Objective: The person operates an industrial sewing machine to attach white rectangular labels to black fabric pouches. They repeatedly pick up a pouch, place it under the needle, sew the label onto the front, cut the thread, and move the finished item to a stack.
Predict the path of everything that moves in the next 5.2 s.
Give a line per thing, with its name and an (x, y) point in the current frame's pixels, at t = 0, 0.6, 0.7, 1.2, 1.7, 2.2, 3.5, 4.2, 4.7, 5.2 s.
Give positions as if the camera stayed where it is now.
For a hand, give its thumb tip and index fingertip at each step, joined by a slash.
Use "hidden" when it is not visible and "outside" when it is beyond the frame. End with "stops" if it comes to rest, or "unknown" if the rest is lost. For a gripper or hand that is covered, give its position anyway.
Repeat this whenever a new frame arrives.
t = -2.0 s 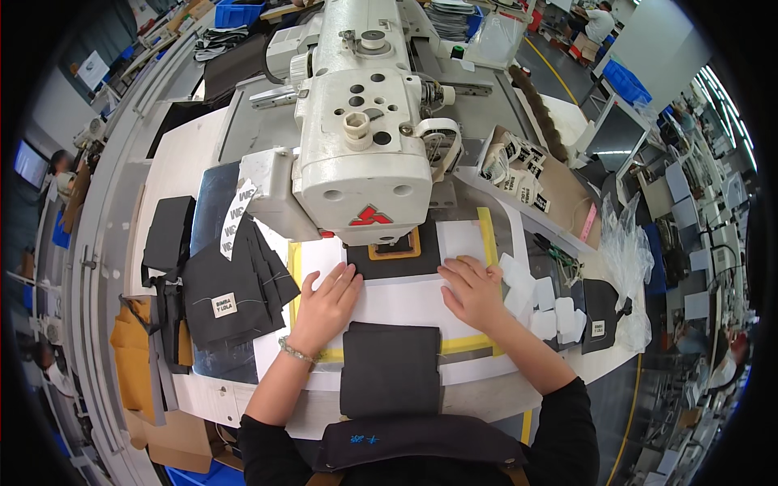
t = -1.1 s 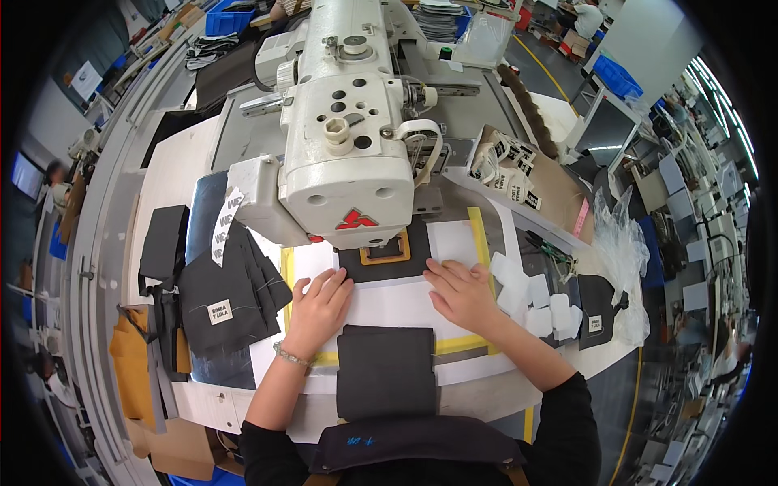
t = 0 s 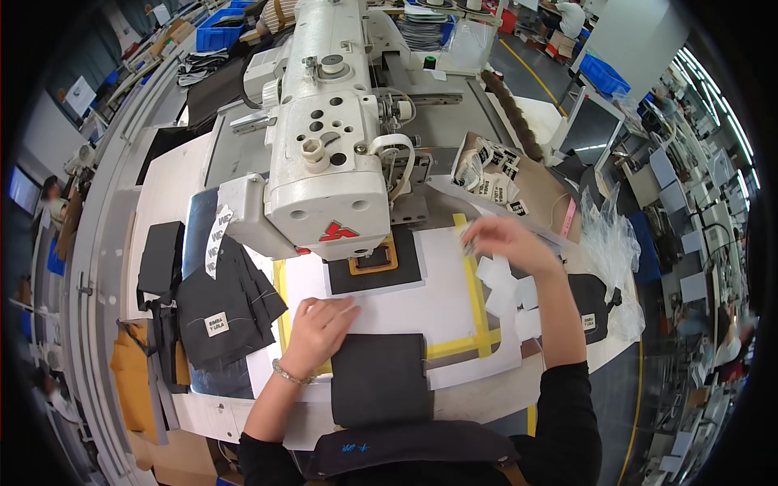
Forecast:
white woven brand label: (469, 244) (391, 327) (389, 326) (376, 308) (381, 269) (374, 258) (370, 252) (378, 252) stops
white woven brand label: hidden (399, 327) (399, 326) (424, 277) (475, 225) stops
left hand: (353, 322)/(358, 311) (380, 334)/(380, 318) (380, 331)/(378, 317) (362, 314)/(362, 309) (367, 279)/(371, 274) (365, 280)/(370, 269) (353, 281)/(347, 260) (354, 261)/(345, 237) (350, 267)/(343, 256) (350, 265)/(344, 255)
right hand: (481, 249)/(469, 241) (408, 329)/(400, 327) (406, 326)/(399, 326) (440, 281)/(440, 277) (391, 279)/(392, 267) (396, 270)/(388, 262) (389, 277)/(372, 256) (399, 276)/(382, 257) (390, 269)/(376, 253) (391, 278)/(377, 263)

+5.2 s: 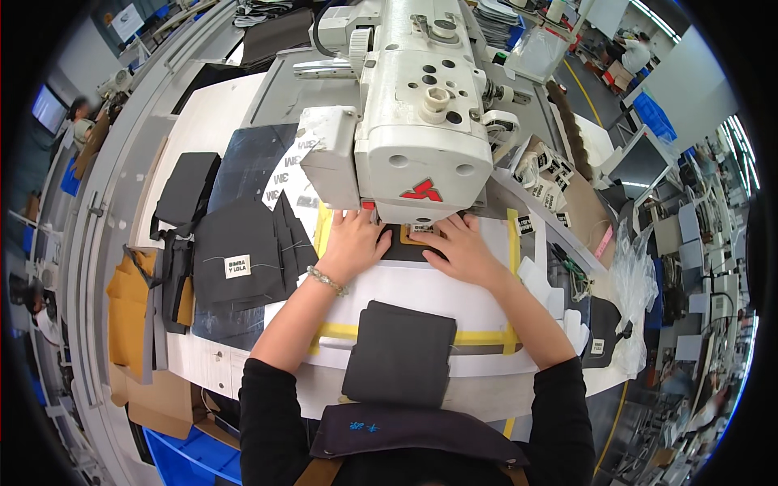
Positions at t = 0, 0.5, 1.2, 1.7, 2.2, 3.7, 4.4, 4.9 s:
white woven brand label: (421, 230) (419, 232) (411, 233) hidden hidden (410, 236) (399, 232) (408, 234)
left hand: (388, 233)/(383, 223) (383, 235)/(378, 227) (371, 231)/(376, 214) (373, 217)/(377, 204) (374, 218)/(377, 204) (392, 247)/(403, 238) (380, 246)/(386, 237) (392, 248)/(407, 239)

